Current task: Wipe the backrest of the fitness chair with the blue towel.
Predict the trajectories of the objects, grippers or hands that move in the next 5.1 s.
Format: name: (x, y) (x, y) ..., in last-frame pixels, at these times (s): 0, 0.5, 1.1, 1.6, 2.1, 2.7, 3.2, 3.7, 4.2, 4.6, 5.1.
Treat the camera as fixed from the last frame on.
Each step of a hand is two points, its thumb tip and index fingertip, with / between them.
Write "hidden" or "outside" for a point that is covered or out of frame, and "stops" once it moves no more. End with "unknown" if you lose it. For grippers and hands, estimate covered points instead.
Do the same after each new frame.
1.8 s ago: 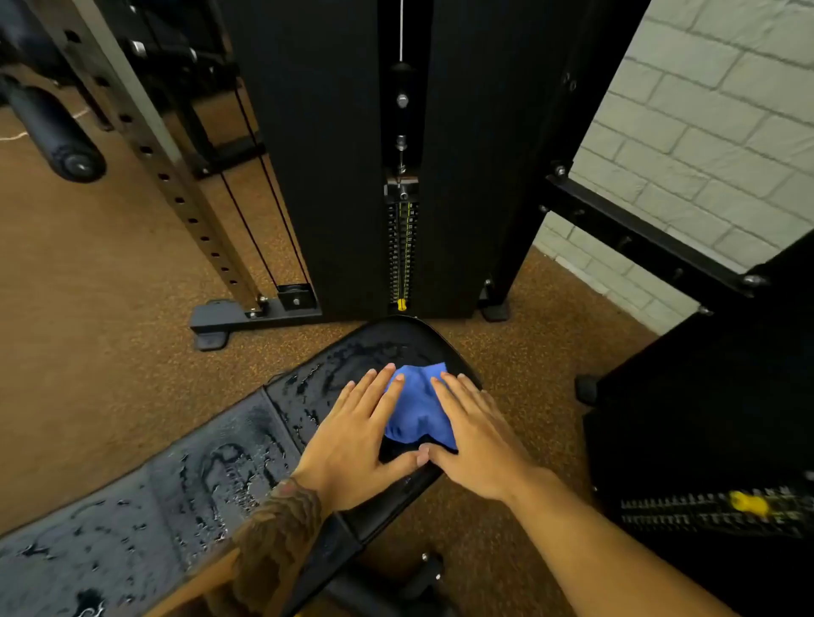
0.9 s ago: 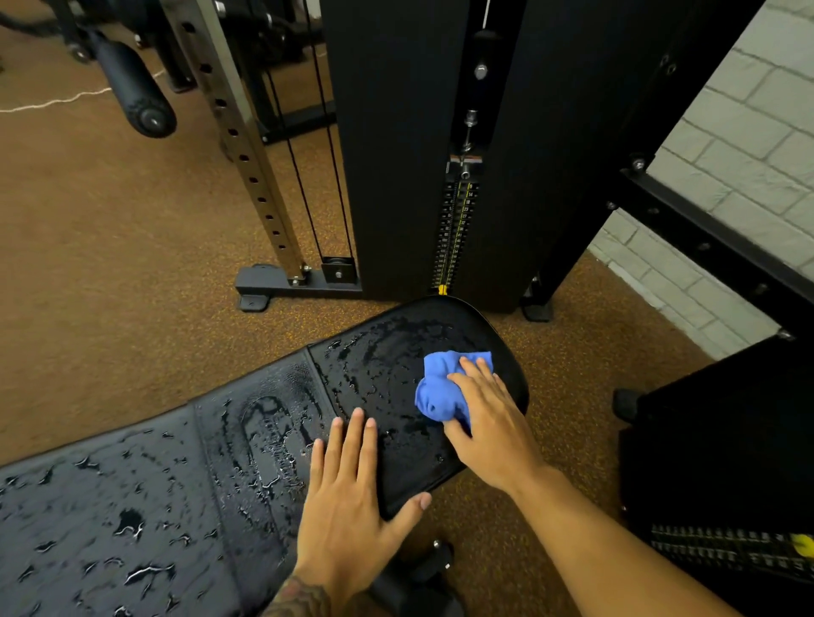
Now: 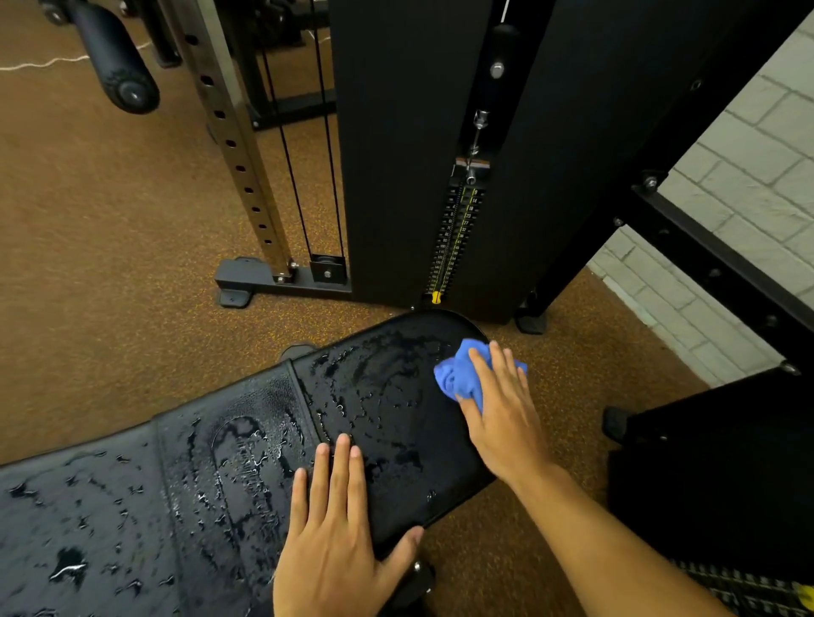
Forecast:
blue towel: (473, 370) (433, 410) (418, 367) (457, 379) (424, 436) (361, 380) (394, 360) (426, 478) (381, 479) (431, 383) (423, 425)
left hand: (416, 538)/(351, 458) (417, 532)/(348, 455) (417, 528)/(349, 450) (418, 530)/(349, 454) (417, 530)/(348, 455) (415, 529)/(346, 454) (410, 536)/(334, 455) (368, 574)/(293, 491) stops
right hand: (464, 392)/(476, 348) (425, 439)/(423, 390) (404, 388)/(411, 346) (454, 401)/(453, 359) (430, 463)/(412, 417) (362, 405)/(351, 361) (385, 385)/(386, 344) (435, 516)/(413, 463) (380, 525)/(366, 462) (419, 402)/(425, 362) (425, 453)/(413, 404)

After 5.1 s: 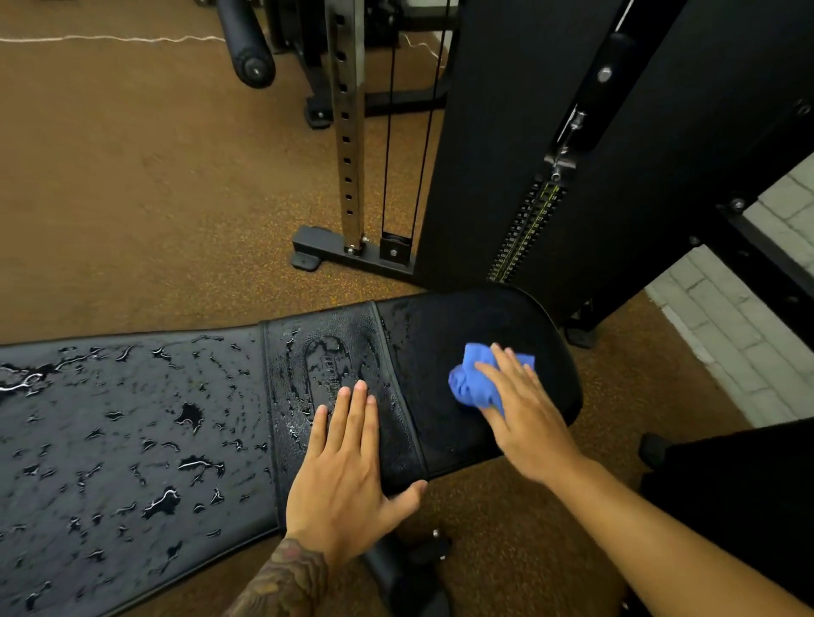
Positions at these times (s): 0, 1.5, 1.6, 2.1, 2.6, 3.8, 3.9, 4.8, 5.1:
blue towel: (485, 377) (504, 358) (468, 344) (485, 383) (450, 447) (312, 386) (312, 443) (359, 450) (338, 349)
left hand: (422, 484)/(366, 407) (424, 483)/(366, 403) (423, 483)/(366, 403) (421, 482)/(366, 390) (327, 529)/(272, 440) (314, 521)/(261, 445) (312, 523)/(262, 447) (314, 520)/(258, 443) (315, 516)/(256, 442)
right hand: (483, 401)/(479, 357) (494, 378)/(498, 344) (456, 365)/(463, 331) (481, 407)/(478, 365) (457, 483)/(437, 430) (303, 417)/(305, 367) (310, 482)/(300, 421) (366, 490)/(357, 436) (320, 374)/(335, 327)

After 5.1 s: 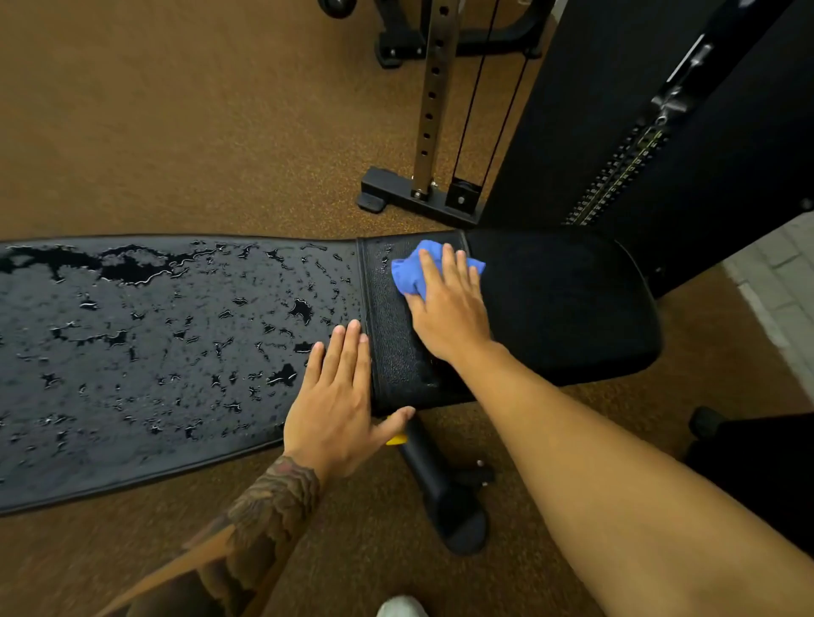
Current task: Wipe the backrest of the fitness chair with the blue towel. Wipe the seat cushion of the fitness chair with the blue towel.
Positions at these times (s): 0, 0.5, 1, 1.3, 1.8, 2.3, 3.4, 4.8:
blue towel: (431, 268) (454, 266) (408, 314) (429, 251) (450, 339) (451, 377) (242, 371) (283, 376)
left hand: (406, 407)/(355, 341) (406, 408)/(357, 343) (407, 408)/(356, 344) (407, 408)/(355, 343) (407, 409)/(355, 341) (407, 408)/(356, 340) (238, 461)/(180, 384) (305, 416)/(302, 371)
right hand: (413, 288)/(429, 247) (447, 288)/(454, 258) (420, 341)/(398, 303) (423, 270)/(424, 234) (460, 368)/(447, 329) (469, 409)/(446, 365) (244, 404)/(233, 359) (382, 403)/(423, 336)

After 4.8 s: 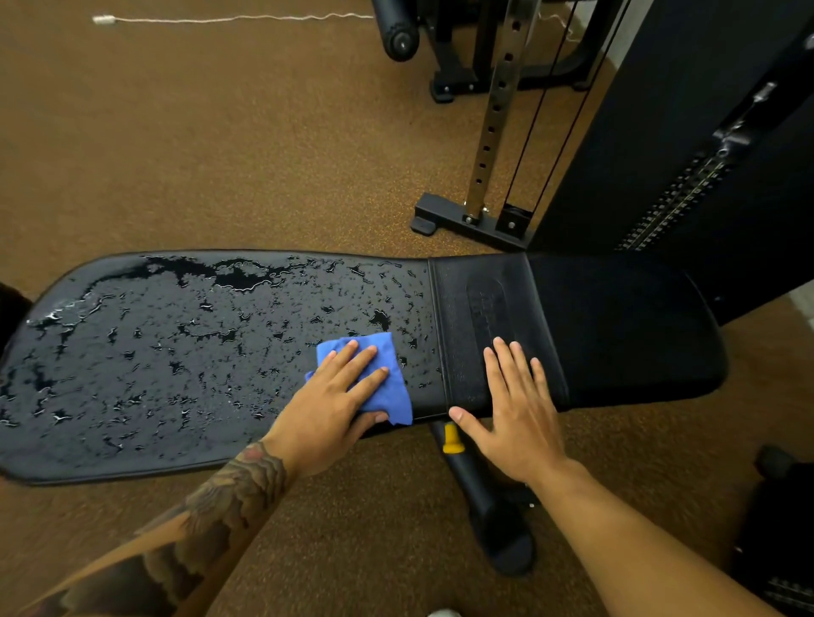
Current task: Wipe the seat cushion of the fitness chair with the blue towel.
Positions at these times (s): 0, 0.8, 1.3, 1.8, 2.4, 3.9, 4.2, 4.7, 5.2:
blue towel: (365, 377) (384, 365) (365, 287) (404, 273) (406, 319) (389, 329) (302, 355) (370, 311) (388, 378)
left hand: (386, 413)/(379, 374) (412, 404)/(401, 371) (389, 310)/(375, 280) (420, 296)/(412, 270) (425, 347)/(418, 320) (410, 357)/(400, 324) (331, 377)/(314, 351) (392, 332)/(379, 305) (414, 411)/(404, 380)

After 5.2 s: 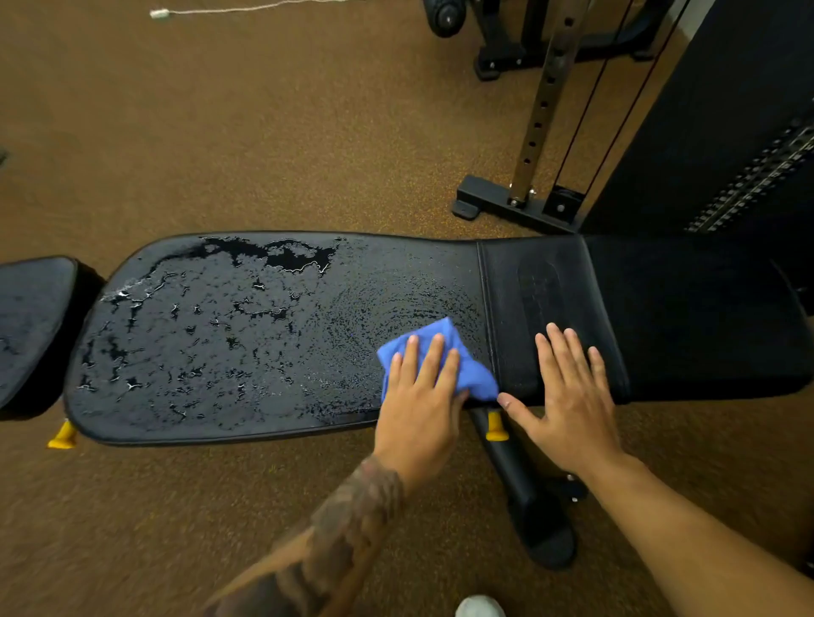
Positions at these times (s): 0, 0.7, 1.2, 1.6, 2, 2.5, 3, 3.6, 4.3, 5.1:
blue towel: (435, 361) (444, 276) (362, 309) (430, 322) (427, 324) (411, 325) (413, 343) (357, 321) (347, 334) (342, 324)
left hand: (462, 395)/(451, 364) (465, 302)/(454, 277) (390, 329)/(372, 308) (448, 354)/(436, 323) (432, 359)/(415, 308) (335, 419)/(304, 362) (338, 417)/(305, 368) stops
right hand: (505, 395)/(542, 338) (503, 393)/(543, 337) (504, 393)/(542, 336) (503, 393)/(540, 337) (459, 378)/(485, 313) (391, 373)/(400, 315) (401, 389)/(399, 342) (338, 356)/(349, 316) (333, 366)/(339, 326) (342, 360)/(335, 326)

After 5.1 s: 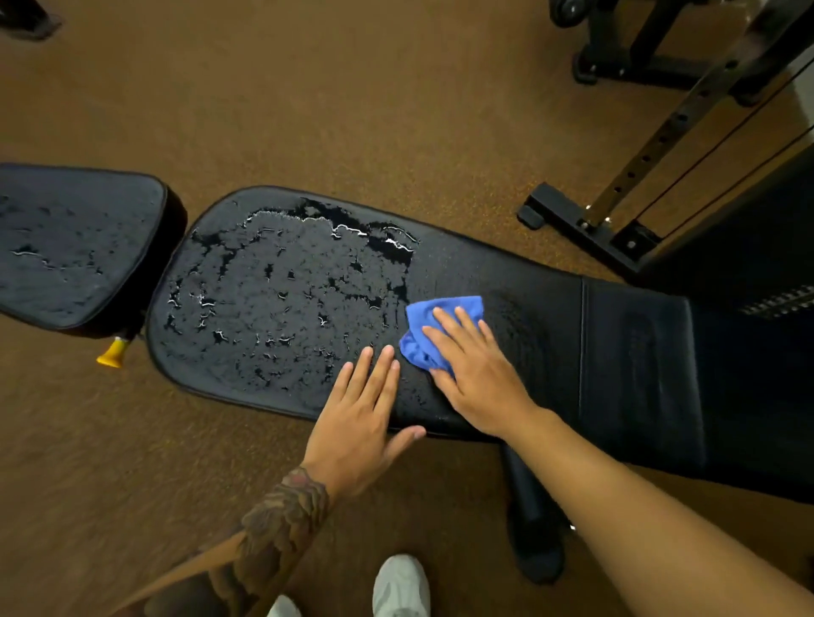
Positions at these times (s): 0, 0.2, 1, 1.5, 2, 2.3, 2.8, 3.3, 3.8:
blue towel: (440, 331) (493, 289) (451, 244) (535, 321) (518, 389) (450, 330) (412, 343) (326, 354) (345, 356)
left hand: (420, 427)/(390, 368) (421, 427)/(391, 365) (419, 425)/(391, 366) (420, 427)/(390, 366) (420, 426)/(389, 362) (419, 424)/(388, 360) (343, 414)/(321, 343) (297, 416)/(291, 347) (358, 404)/(361, 352)
right hand: (435, 368)/(428, 329) (478, 318)/(483, 285) (428, 263)/(442, 233) (512, 344)/(526, 315) (501, 420)/(505, 381) (432, 358)/(439, 323) (404, 374)/(407, 339) (312, 397)/(330, 329) (404, 417)/(453, 356)

